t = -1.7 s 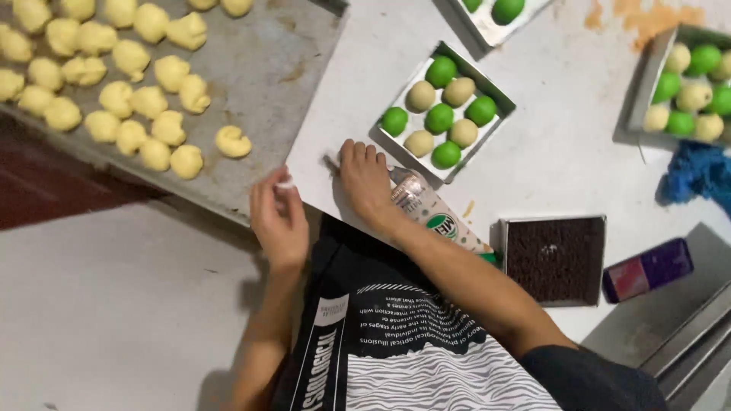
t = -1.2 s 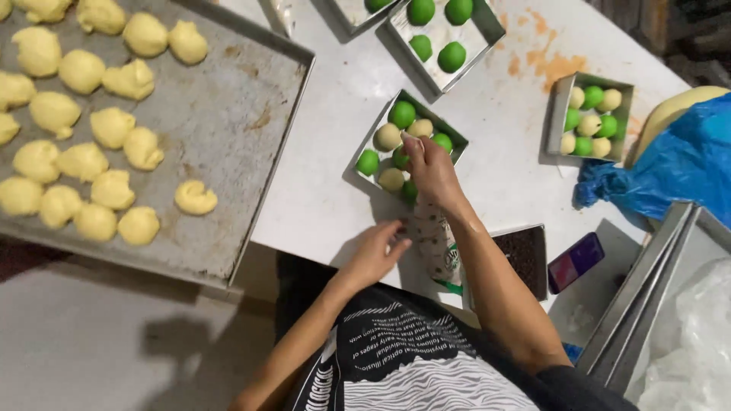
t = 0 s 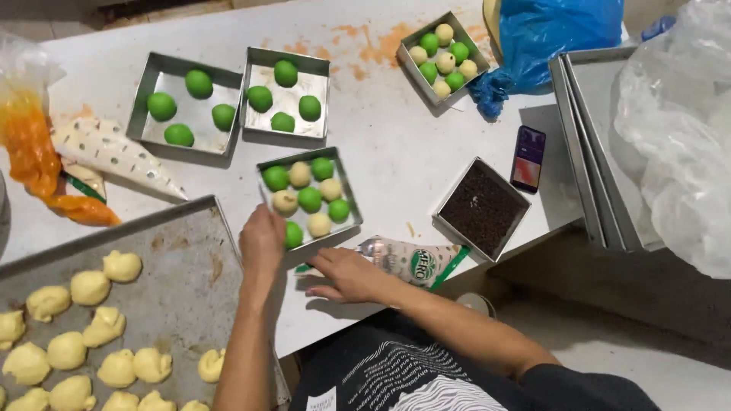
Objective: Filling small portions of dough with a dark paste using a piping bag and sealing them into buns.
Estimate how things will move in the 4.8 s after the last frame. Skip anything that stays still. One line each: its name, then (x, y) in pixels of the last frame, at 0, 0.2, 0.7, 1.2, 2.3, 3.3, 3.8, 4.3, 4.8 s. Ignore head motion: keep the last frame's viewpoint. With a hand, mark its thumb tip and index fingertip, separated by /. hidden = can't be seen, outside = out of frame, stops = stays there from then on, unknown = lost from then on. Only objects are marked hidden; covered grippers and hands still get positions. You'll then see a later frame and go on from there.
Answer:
square tin of nine green and cream dough balls: (308, 200) (300, 199) (470, 107) (412, 44) (390, 22) stops
second square tin of green and cream dough balls: (442, 60) (442, 60) (444, 47) (365, 34) (386, 58) stops
pinkish-brown patterned piping bag: (394, 263) (396, 271) (396, 271) (396, 271) (394, 251) (200, 253) (199, 251) (207, 270) (207, 270)
cream patterned piping bag: (112, 154) (112, 154) (112, 154) (112, 154) (112, 154) (111, 138) (171, 162) (180, 156) (261, 150)
left hand: (271, 216)/(272, 218) (260, 224)/(260, 236) (397, 44)/(392, 39) (329, 32)/(324, 36) (190, 392)/(185, 372) (229, 277)/(186, 267) (203, 279)/(181, 268) (210, 364)/(192, 347) (205, 265)/(28, 253)
right hand: (307, 291)/(309, 266) (381, 217)/(372, 206) (510, 139)/(494, 144) (455, 53)/(447, 67) (379, 271)/(365, 233) (138, 158)/(116, 123) (141, 146)/(158, 146) (164, 148)/(171, 147) (218, 165)/(203, 134)

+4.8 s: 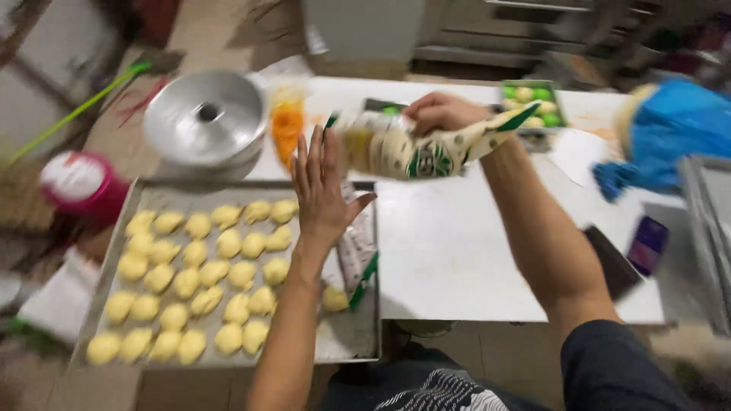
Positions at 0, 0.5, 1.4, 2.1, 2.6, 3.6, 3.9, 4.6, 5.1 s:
cream patterned piping bag: (425, 148) (499, 224) (540, 258) (494, 239) (476, 231) (476, 231) (476, 231) (471, 222) (473, 229)
yellow dough portion: (256, 212) (256, 212) (256, 212) (256, 212) (280, 213) (393, 304) (407, 286) (446, 291) (445, 284)
left hand: (376, 195)/(331, 132) (516, 259)/(493, 228) (603, 237)/(572, 245) (560, 225)/(535, 183) (278, 217)/(286, 204) (354, 266)/(383, 268) (430, 299)/(410, 274) (459, 299)/(441, 276) (455, 296)/(441, 270)
right hand: (412, 135)/(404, 122) (524, 200)/(515, 193) (510, 241)/(512, 226) (458, 255)/(466, 256) (472, 272)/(483, 258) (402, 306)/(401, 300) (425, 331)/(425, 281) (462, 241)/(460, 233) (468, 245)/(466, 248)

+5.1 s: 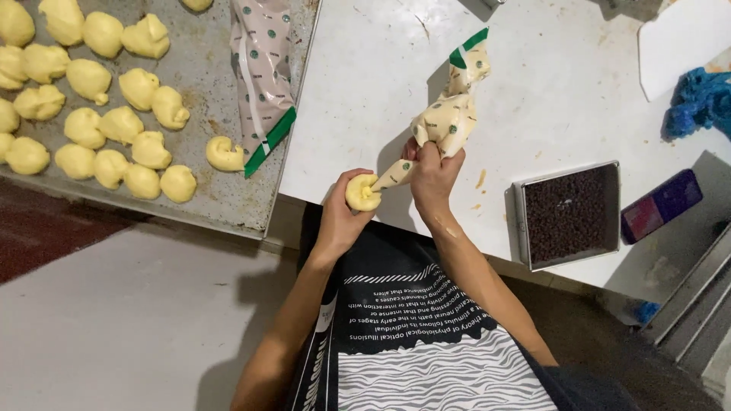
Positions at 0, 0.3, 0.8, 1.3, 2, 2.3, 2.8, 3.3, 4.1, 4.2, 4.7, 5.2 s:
cream patterned piping bag: (443, 123) (448, 133) (468, 130) stops
yellow dough portion: (362, 192) (354, 187) (332, 190) (353, 173) (378, 191) (379, 210) (317, 206) (327, 211) (449, 175) (459, 172) (494, 46) outside
left hand: (374, 205)/(370, 168) (369, 204)/(366, 167) (341, 216)/(354, 169) (325, 171)/(337, 161) (379, 198)/(366, 176) (369, 211)/(376, 202) (314, 172)/(324, 181) (327, 210)/(345, 192) (434, 165)/(447, 156) (457, 173)/(455, 150) outside outside
right hand: (419, 149)/(412, 153) (423, 154)/(416, 153) (361, 182)/(354, 174) (359, 193)/(369, 172) (393, 209)/(389, 199) (397, 196)/(388, 190) (317, 233)/(330, 204) (337, 224)/(335, 214) (481, 177)/(478, 169) (488, 174)/(492, 166) (544, 224)/(546, 205) (531, 216)/(527, 199)

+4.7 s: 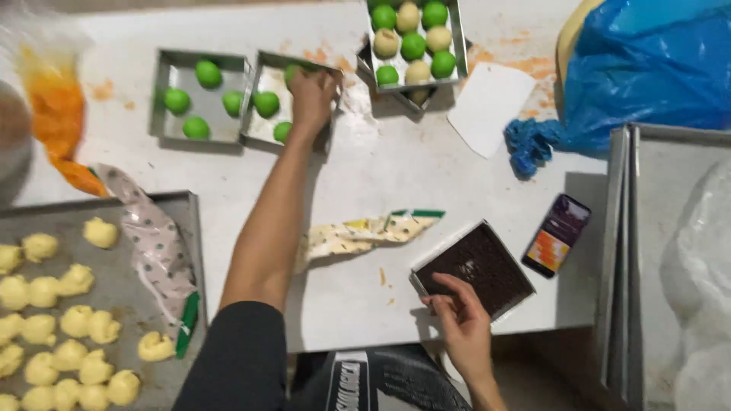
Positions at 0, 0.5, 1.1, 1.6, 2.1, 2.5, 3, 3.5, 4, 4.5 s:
cream patterned piping bag: (363, 234) (363, 234) (363, 234) (363, 234) (363, 234) (363, 234) (359, 236) (325, 277) (338, 283) (344, 245)
yellow dough portion: (329, 178) (324, 88) (324, 88) (324, 88) (324, 88) (324, 88) (324, 88) hidden hidden hidden
yellow dough portion: (101, 232) (101, 232) (101, 232) (83, 283) (228, 342) (255, 336) (259, 333) (272, 332) (262, 336) (264, 338)
left hand: (337, 73)/(335, 81) (332, 127)/(315, 86) (195, 267)/(189, 253) outside/(76, 399) (186, 296)/(219, 322) (291, 325)/(273, 304) (282, 328)/(254, 308) (288, 342)/(281, 304) (278, 339)/(272, 307) (272, 356)/(245, 308)
right hand: (438, 298)/(436, 278) (420, 297)/(415, 280) (281, 308)/(279, 291) (93, 279)/(88, 261) (242, 337)/(246, 321) outside/(240, 345) (319, 250)/(320, 238) (304, 270)/(296, 284) (325, 271)/(311, 289) (298, 315)/(288, 311)

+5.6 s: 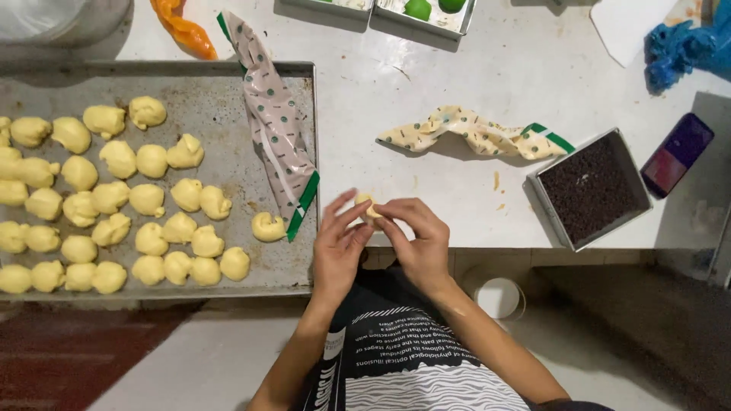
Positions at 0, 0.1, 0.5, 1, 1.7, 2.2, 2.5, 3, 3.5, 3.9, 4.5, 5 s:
yellow dough portion: (367, 208) (365, 218) (397, 209) (425, 222) (401, 236) (388, 226) (412, 209) (475, 121) (448, 39) outside stops
yellow dough portion: (146, 199) (146, 199) (146, 199) (146, 199) (146, 199) (146, 199) (146, 199) (146, 199) (146, 199) (146, 199) (135, 220) (242, 212)
left hand: (370, 226)/(367, 198) (366, 222)/(367, 206) (391, 215)/(388, 195) (437, 231)/(386, 175) (407, 240)/(408, 207) (386, 225)/(393, 204) (405, 217)/(407, 190) (487, 144)/(472, 113) (413, 19)/outside (352, 180)/(349, 160) (159, 306)/(156, 294) (209, 211)/(232, 188)
right hand: (378, 219)/(376, 205) (370, 227)/(388, 198) (409, 220)/(411, 213) (437, 230)/(449, 204) (406, 241)/(403, 232) (388, 252)/(389, 220) (433, 209)/(427, 199) (496, 136)/(492, 118) (550, 137)/(539, 128) (385, 165)/(367, 152) (141, 226)/(156, 210) (252, 218)/(261, 192)

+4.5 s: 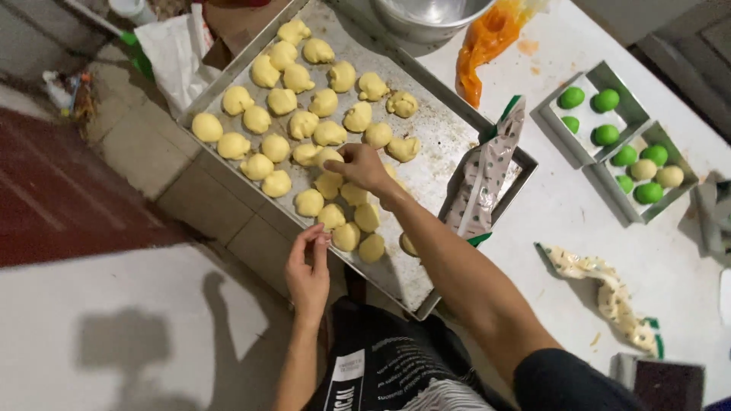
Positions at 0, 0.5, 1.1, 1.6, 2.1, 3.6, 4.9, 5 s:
cream patterned piping bag: (603, 293) (603, 293) (603, 293) (603, 293) (598, 294) (635, 294) stops
yellow dough portion: (329, 160) (451, 223) (533, 310) (505, 277) (507, 262) (537, 305) (575, 324) (568, 317)
left hand: (321, 237)/(323, 227) (429, 204)/(442, 199) (526, 262)/(529, 292) (521, 286)/(512, 258) (509, 280)/(518, 252) (512, 297)/(509, 286) (580, 323)/(588, 326) (568, 327)/(580, 327)
right hand: (326, 166)/(338, 163) (454, 232)/(470, 219) (532, 317)/(530, 308) (572, 328)/(582, 304) (571, 268)/(563, 263) (565, 309)/(555, 300) (555, 325)/(561, 324) (563, 329)/(559, 317)

